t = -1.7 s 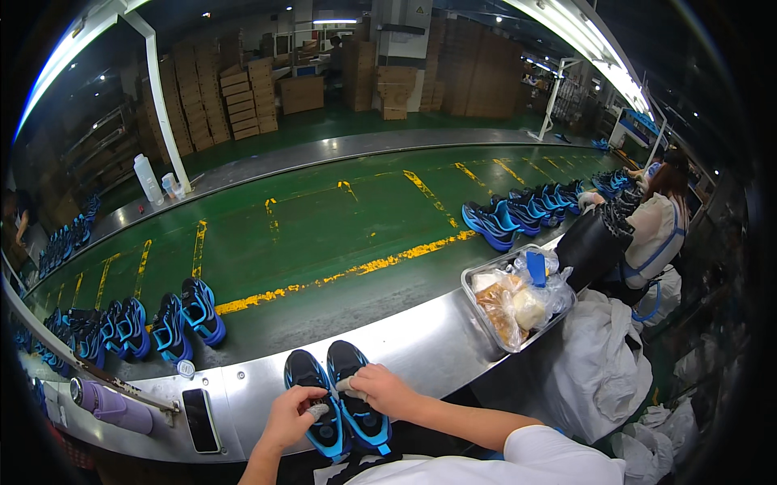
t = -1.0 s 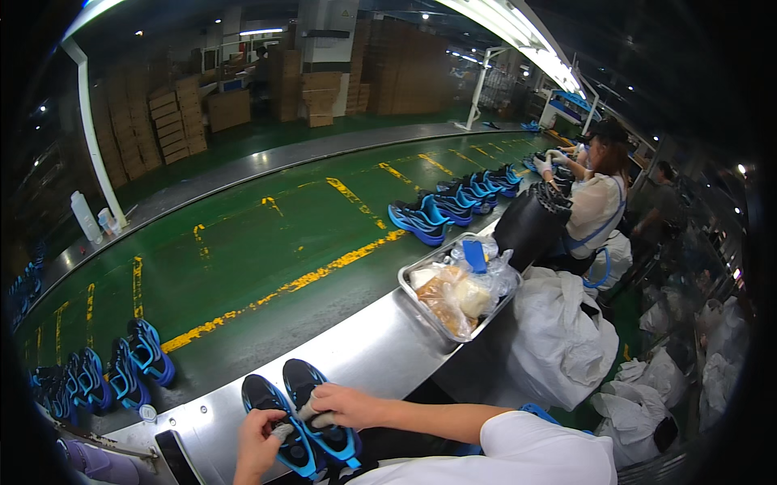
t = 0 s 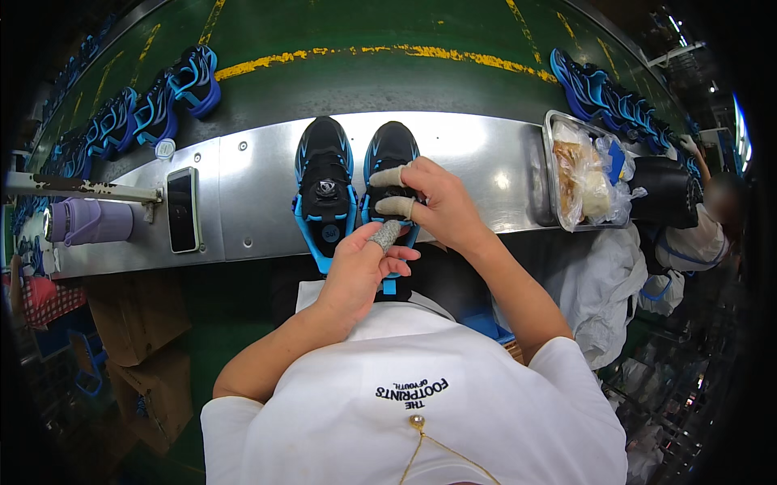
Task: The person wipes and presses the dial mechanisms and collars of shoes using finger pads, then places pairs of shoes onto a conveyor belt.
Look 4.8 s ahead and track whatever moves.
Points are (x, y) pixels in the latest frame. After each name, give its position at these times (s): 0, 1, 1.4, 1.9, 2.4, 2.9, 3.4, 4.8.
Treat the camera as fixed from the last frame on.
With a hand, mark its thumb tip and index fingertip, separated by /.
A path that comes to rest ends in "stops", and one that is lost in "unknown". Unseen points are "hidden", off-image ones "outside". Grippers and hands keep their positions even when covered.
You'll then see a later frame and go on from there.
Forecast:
black and blue sneaker: (325, 192) (325, 192) (325, 192) (334, 190) (344, 189) (344, 187) (350, 187) (355, 184)
black and blue sneaker: (391, 194) (397, 195) (399, 194) (401, 194) (409, 192) (409, 191) (411, 189) (416, 186)
left hand: (391, 234)/(405, 230) (400, 227)/(411, 227) (401, 226)/(413, 225) (339, 196)/(344, 170) (341, 197)/(350, 167) (351, 198)/(355, 170) (358, 193)/(354, 176) (333, 195)/(334, 194)
right hand: (393, 212)/(375, 175) (398, 211)/(385, 171) (397, 210)/(390, 174) (430, 173)/(424, 150) (432, 169)/(421, 156) (428, 170)/(416, 158) (420, 169)/(408, 158) (371, 195)/(375, 141)

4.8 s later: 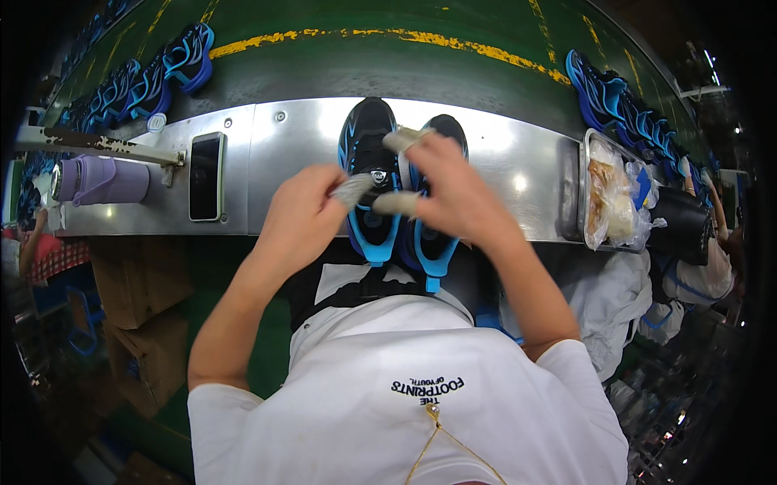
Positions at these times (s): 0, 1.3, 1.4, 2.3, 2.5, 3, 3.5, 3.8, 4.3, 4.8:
black and blue sneaker: (370, 179) (372, 176) (372, 176) (376, 173) (372, 173) (378, 175) (380, 149) (309, 42) (291, 33) (291, 33)
black and blue sneaker: (437, 200) (437, 200) (437, 200) (437, 200) (437, 200) (437, 200) (438, 177) (354, 41) (340, 26) (340, 26)
black and blue sneaker: (588, 89) (588, 89) (588, 89) (588, 89) (588, 89) (588, 89) (588, 89) (588, 89) (564, 78) (557, 66)
black and blue sneaker: hidden hidden hidden hidden hidden (594, 89) (594, 89) (594, 89) (585, 83) (579, 75)
left hand: (346, 194)/(347, 192) (372, 197)/(378, 175) (371, 197)/(377, 175) (362, 214)/(378, 218) (365, 212)/(380, 208) (373, 223)/(388, 210) (413, 205)/(403, 205) (335, 36)/(323, 45) (419, 182)/(433, 164) (430, 190)/(442, 167)
right hand: (389, 198)/(399, 137) (392, 207)/(384, 157) (392, 207)/(385, 157) (388, 196)/(373, 165) (380, 191)/(377, 168) (419, 158)/(411, 137) (458, 181)/(456, 155) (551, 129)/(554, 113) (574, 108)/(585, 102) (557, 96)/(567, 88)

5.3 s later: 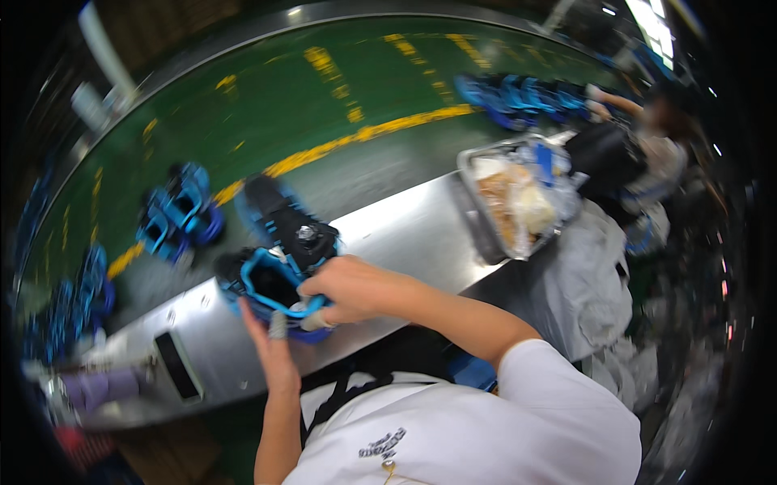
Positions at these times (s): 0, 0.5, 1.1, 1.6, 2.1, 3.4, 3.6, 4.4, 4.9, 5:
black and blue sneaker: (267, 291) (285, 303) (296, 311) (296, 311) (295, 309) (301, 291) (301, 290) (301, 291) (305, 292) (299, 295)
black and blue sneaker: (291, 230) (329, 302) (344, 301) (352, 303) (361, 294) (368, 282) (375, 283) (380, 277) (387, 270) (393, 270)
left hand: (274, 314)/(246, 295) (281, 346)/(264, 320) (299, 323)/(301, 300) (295, 340)/(307, 319) (296, 330)/(287, 305) (310, 306)/(306, 292) (310, 302)/(305, 286) (314, 299)/(305, 278) (324, 303)/(320, 289) (346, 312)/(349, 303)
right hand: (318, 326)/(312, 303) (356, 372)/(330, 352) (347, 291)/(333, 269) (351, 327)/(342, 316) (337, 335)/(327, 294) (352, 295)/(338, 287) (356, 300)/(345, 289) (357, 293)/(345, 267) (360, 291)/(345, 262) (364, 294)/(347, 267)

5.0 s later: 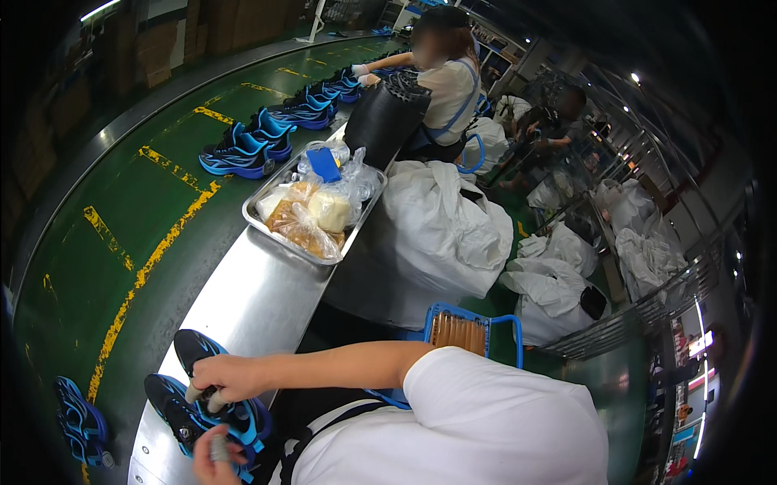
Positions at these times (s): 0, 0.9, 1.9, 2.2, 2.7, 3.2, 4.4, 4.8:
black and blue sneaker: (192, 424) (192, 424) (192, 424) (192, 424) (192, 424) (192, 424) (195, 434) (195, 443)
black and blue sneaker: (222, 383) (205, 417) (206, 414) (204, 412) (207, 409) (214, 405) (204, 409) (211, 412)
left hand: (214, 438)/(216, 428) (236, 431)/(241, 419) (237, 427)/(242, 415) (236, 424)/(243, 416) (227, 443)/(229, 434) (228, 417)/(215, 416) (187, 426)/(170, 407) (199, 457)/(185, 442)
right hand: (219, 415)/(191, 401) (224, 427)/(190, 416) (223, 427)/(190, 419) (219, 424)/(186, 419) (225, 388)/(197, 351) (241, 422)/(193, 387) (233, 419)/(192, 386) (232, 434)/(195, 411)

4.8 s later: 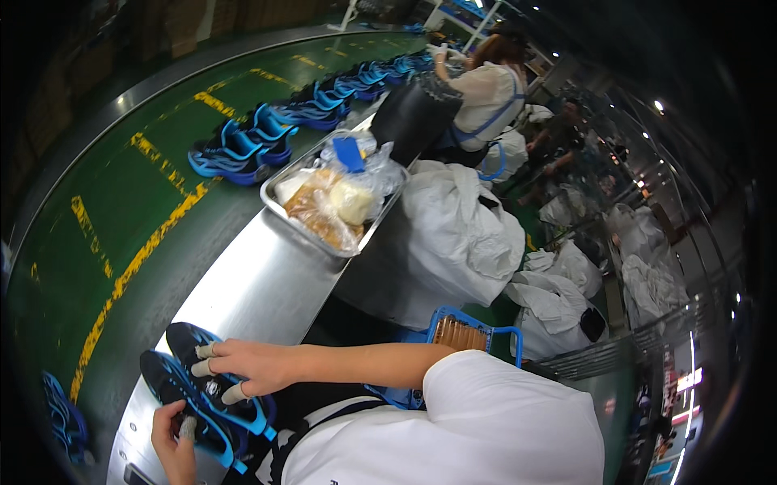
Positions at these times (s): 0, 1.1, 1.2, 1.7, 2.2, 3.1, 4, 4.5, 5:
black and blue sneaker: (189, 406) (189, 407) (189, 421) (178, 431) (175, 434) (74, 376) (66, 392) stops
black and blue sneaker: (220, 376) (221, 376) (215, 390) (201, 403) (199, 405) (86, 348) (74, 357) stops
black and blue sneaker: (226, 162) (226, 162) (226, 162) (226, 162) (226, 162) (226, 162) (150, 289) (182, 428) (192, 425)
black and blue sneaker: (259, 138) (259, 138) (259, 138) (259, 138) (259, 138) (259, 138) (170, 251) (201, 404) (222, 389)
left hand: (193, 422)/(181, 404) (189, 418)/(175, 402) (185, 427)/(174, 413) (192, 434)/(170, 425) (188, 436)/(181, 421) (103, 372)/(95, 368) (175, 381)/(143, 371) (196, 428)/(158, 410) (208, 430)/(197, 408)
right hand: (235, 402)/(200, 373) (227, 389)/(217, 376) (224, 395)/(212, 382) (232, 384)/(210, 373) (226, 386)/(210, 374) (232, 274)/(222, 254) (175, 284)/(195, 275) (226, 400)/(198, 393) (243, 392)/(206, 382)

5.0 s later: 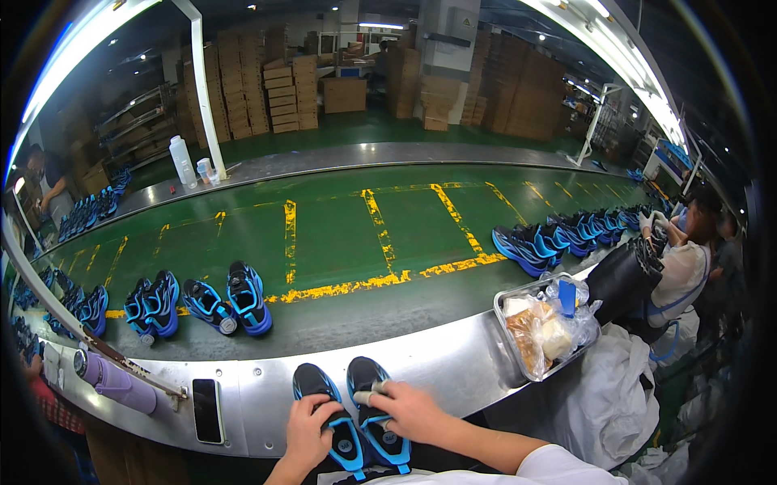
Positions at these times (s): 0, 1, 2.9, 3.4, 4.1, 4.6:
black and blue sneaker: (328, 416) (332, 389) (355, 386) (360, 378) (377, 376) (377, 376)
black and blue sneaker: (379, 412) (386, 411) (419, 407) (427, 408) (434, 402) (429, 391)
left hand: (327, 427)/(339, 409) (349, 415)/(352, 387) (355, 384)/(356, 371) (363, 378)/(361, 370) (408, 422)/(407, 420) (422, 412)/(430, 408)
right hand: (383, 425)/(366, 400) (385, 438)/(373, 419) (396, 426)/(388, 411) (405, 424)/(392, 404) (414, 416)/(406, 403) (420, 403)/(409, 384)

